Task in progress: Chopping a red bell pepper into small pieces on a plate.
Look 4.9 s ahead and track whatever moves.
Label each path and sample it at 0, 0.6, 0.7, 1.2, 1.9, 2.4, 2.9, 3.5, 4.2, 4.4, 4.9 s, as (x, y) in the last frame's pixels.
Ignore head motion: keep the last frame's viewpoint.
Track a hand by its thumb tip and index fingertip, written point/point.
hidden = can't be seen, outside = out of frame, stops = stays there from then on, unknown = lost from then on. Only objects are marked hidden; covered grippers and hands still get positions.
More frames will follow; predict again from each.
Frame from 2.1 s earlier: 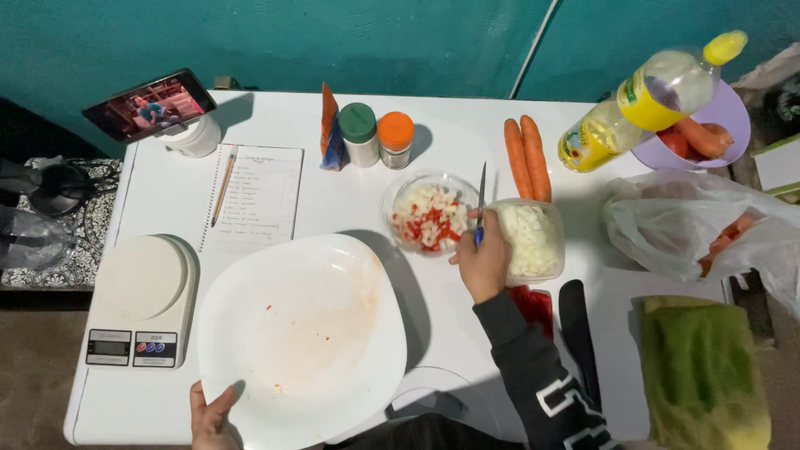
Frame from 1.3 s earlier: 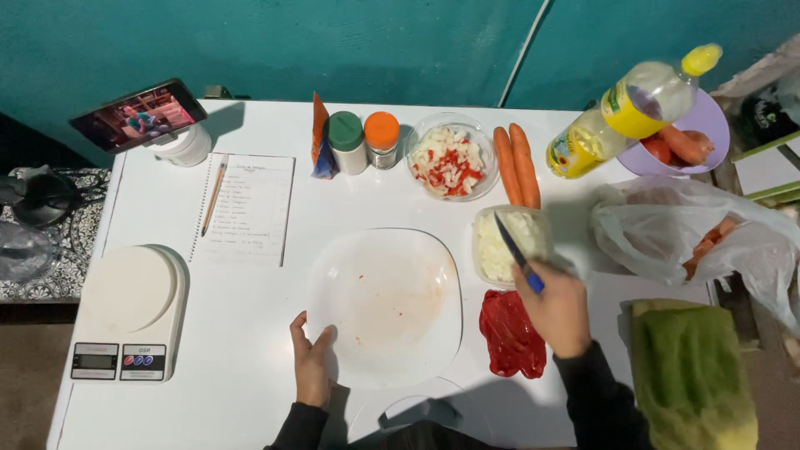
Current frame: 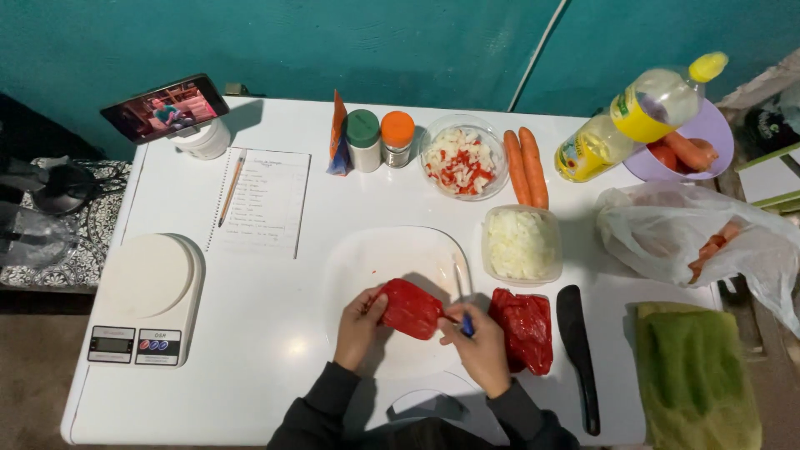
blue-handled knife: (464, 304) (413, 298) (414, 297) (401, 282) (434, 311) (397, 276) (445, 331) (402, 284) (446, 340) (453, 343) (404, 291)
red bell pepper piece: (410, 309) (377, 289) (378, 288) (377, 286) (379, 285) (380, 280) (385, 283) (382, 283) (388, 286) stops
left hand: (384, 297)/(393, 288) (406, 313)/(387, 282) (409, 316)/(387, 282) (411, 323)/(387, 280) (410, 324)/(386, 278) stops
right hand: (442, 322)/(446, 312) (423, 326)/(417, 298) (425, 323)/(415, 293) (421, 312)/(405, 281) (448, 349)/(434, 312) (409, 315)/(401, 276) (463, 364)/(444, 324) (415, 320)/(404, 283) (456, 363)/(433, 324) (471, 386)/(451, 339) (415, 323)/(402, 287)

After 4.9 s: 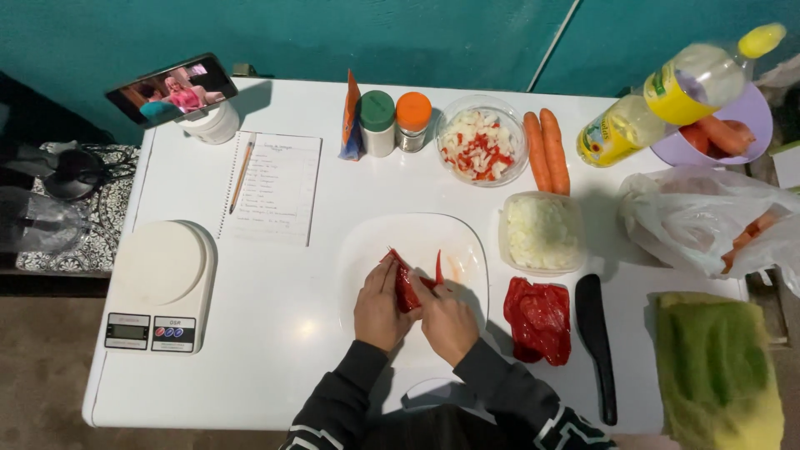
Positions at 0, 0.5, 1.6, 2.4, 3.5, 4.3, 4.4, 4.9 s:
blue-handled knife: (416, 275) (437, 305) (405, 269) (459, 326) (466, 340) (444, 321) (456, 336) (411, 286)
right hand: (427, 308)/(415, 271) (448, 333)/(431, 295) (415, 304)/(406, 262) (472, 357)/(450, 315) (490, 377)/(468, 333) (454, 348)/(432, 308) (471, 367)/(445, 324) (422, 316)/(406, 278)

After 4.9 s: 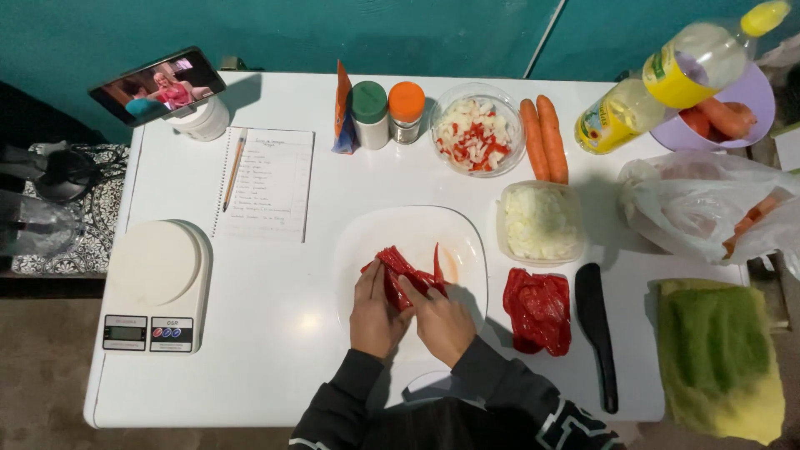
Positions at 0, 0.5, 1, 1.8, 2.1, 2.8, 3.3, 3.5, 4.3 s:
blue-handled knife: (411, 283) (447, 321) (423, 296) (456, 335) (421, 303) (424, 315) (431, 317) (402, 292) (434, 321)
right hand: (422, 312)/(405, 274) (461, 349)/(435, 312) (438, 326)/(419, 287) (479, 362)/(454, 333) (434, 331)/(413, 291) (440, 342)/(416, 302) (450, 349)/(425, 305) (414, 321)/(397, 283) (450, 352)/(423, 311)

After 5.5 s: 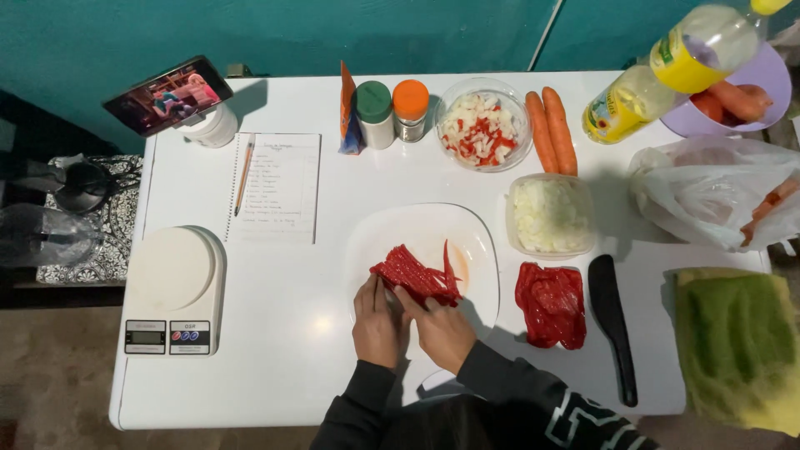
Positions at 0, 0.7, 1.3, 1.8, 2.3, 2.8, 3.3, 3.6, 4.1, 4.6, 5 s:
blue-handled knife: (410, 294) (430, 316) (474, 341) (498, 312) (495, 296) (472, 256) (465, 265) (480, 283) (452, 258) (468, 262) (455, 267)
red bell pepper piece: (415, 275) (411, 277) (416, 282) (415, 279) (422, 246) (417, 251) stops
left hand: (410, 312)/(378, 278) (418, 310)/(377, 276) (411, 315)/(379, 272) (434, 288)/(457, 271) (434, 264)/(435, 242) (444, 263)/(441, 236) (442, 259)/(441, 251) (439, 257)/(439, 246) (440, 259)/(439, 255) (442, 261)/(438, 248) (439, 259)/(434, 257)
right hand: (421, 320)/(401, 285) (453, 344)/(425, 305) (505, 370)/(473, 335) (511, 346)/(501, 312) (505, 332)/(496, 296) (476, 295)/(474, 255) (471, 300)/(464, 262) (492, 323)/(480, 283) (463, 294)/(455, 256) (478, 300)/(471, 259) (468, 312)/(457, 270)

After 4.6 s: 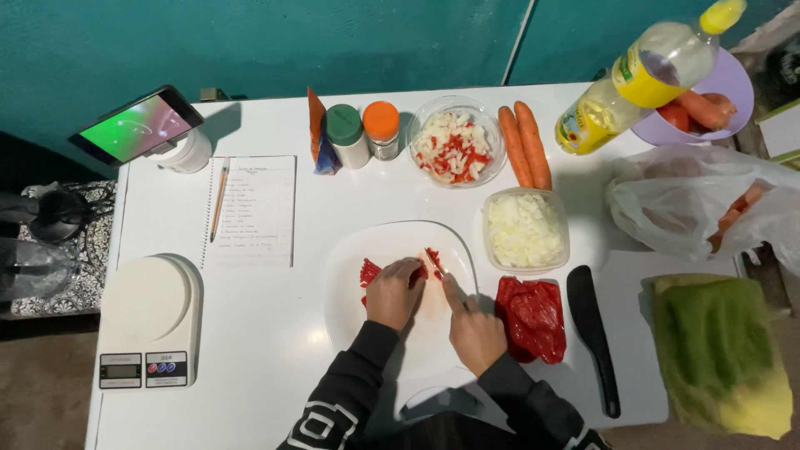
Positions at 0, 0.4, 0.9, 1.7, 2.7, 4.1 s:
blue-handled knife: (449, 279) (436, 285) (441, 290) (425, 280) (421, 280) (410, 276)
left hand: (422, 279)/(418, 267) (419, 278)/(414, 275) (419, 277)/(416, 274) (413, 279)/(410, 275) (411, 280)/(406, 278) (404, 286)/(401, 283)
right hand: (460, 317)/(451, 276) (450, 330)/(438, 288) (456, 330)/(440, 289) (442, 318)/(428, 278) (439, 319)/(424, 280) (429, 310)/(413, 273)

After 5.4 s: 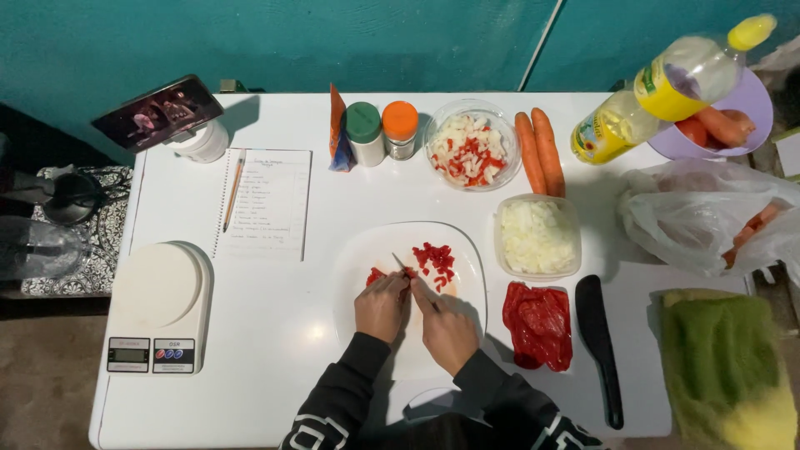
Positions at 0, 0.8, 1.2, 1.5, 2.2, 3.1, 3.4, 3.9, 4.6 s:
blue-handled knife: (416, 281) (434, 302) (412, 286) (442, 317) (426, 307) (429, 267) (428, 317) (423, 310) (421, 305)
red bell pepper piece: (411, 267) (417, 267) (416, 266) (421, 267) (425, 263) stops
left hand: (408, 288)/(404, 286) (410, 287)/(403, 278) (402, 289)/(400, 287) (406, 287)/(400, 284) (403, 291)/(398, 289) (400, 300)/(391, 288) (398, 296)/(392, 292) (396, 297)/(391, 292) (392, 303)/(387, 289)
right hand: (433, 319)/(418, 279) (445, 334)/(432, 297) (431, 322)/(416, 283) (460, 347)/(440, 309) (443, 340)/(424, 301) (451, 295)/(433, 265) (444, 342)/(424, 304) (440, 335)/(418, 297) (444, 338)/(424, 304)

